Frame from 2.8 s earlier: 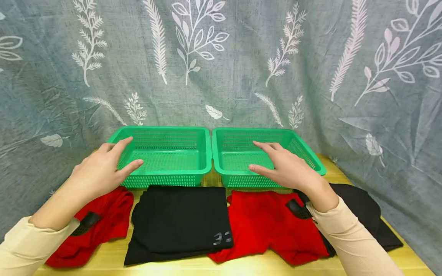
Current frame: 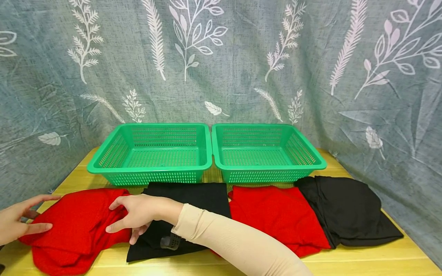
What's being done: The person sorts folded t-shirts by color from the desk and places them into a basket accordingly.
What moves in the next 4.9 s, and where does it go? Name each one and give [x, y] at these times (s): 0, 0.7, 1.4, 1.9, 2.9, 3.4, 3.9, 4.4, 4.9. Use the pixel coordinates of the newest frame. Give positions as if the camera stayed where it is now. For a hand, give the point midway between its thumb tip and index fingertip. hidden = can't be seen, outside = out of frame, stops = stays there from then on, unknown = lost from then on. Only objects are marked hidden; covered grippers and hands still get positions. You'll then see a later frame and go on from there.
red folded t-shirt: [76, 228] [76, 231] [71, 234] [64, 223] [123, 169] [143, 159] [159, 147] [165, 136] [162, 137]
right hand: [115, 218] [107, 223] [104, 222] [105, 205] [160, 156] [177, 145] [191, 135] [196, 128] [194, 130]

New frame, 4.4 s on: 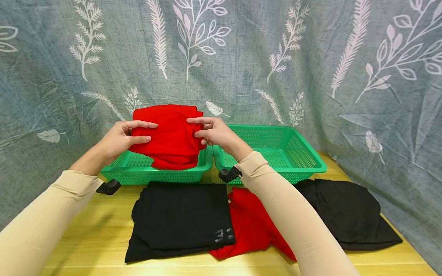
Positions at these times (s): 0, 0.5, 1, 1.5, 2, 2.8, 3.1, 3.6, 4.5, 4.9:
red folded t-shirt: [168, 136] [165, 136] [165, 141] [162, 149] [174, 156] stops
left hand: [162, 131] [162, 135] [160, 139] [156, 145] [162, 145] [175, 146] [186, 151] [206, 167] [248, 210] [248, 213]
right hand: [197, 128] [195, 130] [192, 137] [190, 141] [192, 141] [201, 141] [205, 142] [223, 150] [272, 185] [295, 201]

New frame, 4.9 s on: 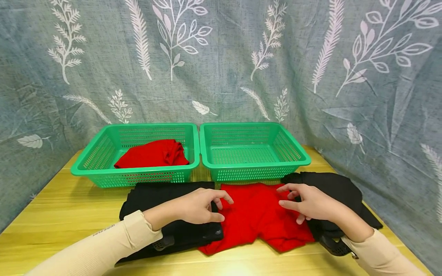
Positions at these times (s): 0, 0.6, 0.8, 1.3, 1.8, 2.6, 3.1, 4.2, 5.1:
red folded t-shirt: [256, 216] [256, 216] [256, 216] [256, 216] [249, 217] [251, 218] [251, 219] [251, 218] [251, 200]
black folded t-shirt with gray print: [173, 227] [168, 227] [163, 227] [158, 227] [151, 216] stops
left hand: [234, 209] [227, 211] [223, 210] [222, 209] [235, 206] [236, 209] [236, 206] [245, 210] [239, 191]
right hand: [280, 195] [284, 197] [283, 199] [279, 199] [276, 201] [273, 203] [273, 202] [271, 202] [275, 186]

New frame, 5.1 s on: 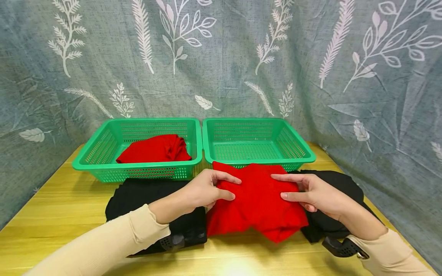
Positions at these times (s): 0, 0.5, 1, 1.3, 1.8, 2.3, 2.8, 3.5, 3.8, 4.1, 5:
red folded t-shirt: [256, 199] [256, 190] [252, 181] [247, 177] [227, 170] [210, 159] [189, 148] [171, 137] [165, 132] [161, 128] [150, 132]
left hand: [243, 188] [241, 178] [237, 169] [230, 166] [211, 159] [194, 150] [176, 140] [161, 128] [156, 123] [152, 120] [142, 127]
right hand: [279, 184] [281, 175] [280, 167] [275, 164] [256, 157] [238, 146] [217, 137] [200, 125] [195, 122] [190, 119] [178, 126]

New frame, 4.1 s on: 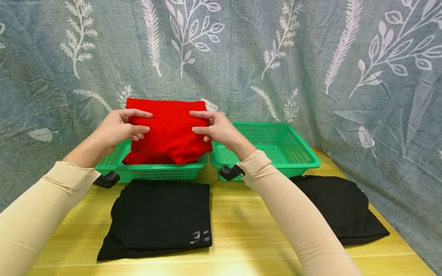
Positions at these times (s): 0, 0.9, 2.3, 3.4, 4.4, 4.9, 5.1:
red folded t-shirt: [169, 130] [157, 134] [158, 151] stops
black folded t-shirt with gray print: [159, 219] [159, 219] [159, 219] [159, 219] [163, 223] [172, 228] [178, 230]
left hand: [159, 122] [149, 129] [148, 148] [140, 188] [140, 222] [149, 227] [153, 230]
right hand: [197, 122] [184, 128] [192, 146] [199, 184] [207, 217] [215, 220] [219, 222]

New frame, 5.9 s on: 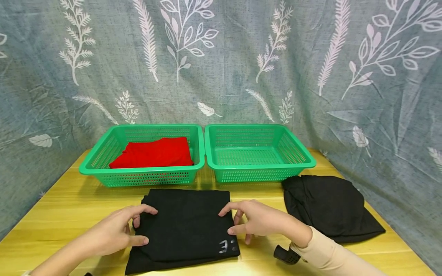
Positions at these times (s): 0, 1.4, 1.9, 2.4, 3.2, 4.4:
black folded t-shirt with gray print: [185, 229] [185, 230] [185, 230] [190, 227] [207, 220] [237, 175]
left hand: [162, 224] [167, 212] [174, 215] [177, 212] [186, 205] [213, 163]
right hand: [229, 221] [217, 215] [213, 217] [218, 214] [238, 205] [268, 164]

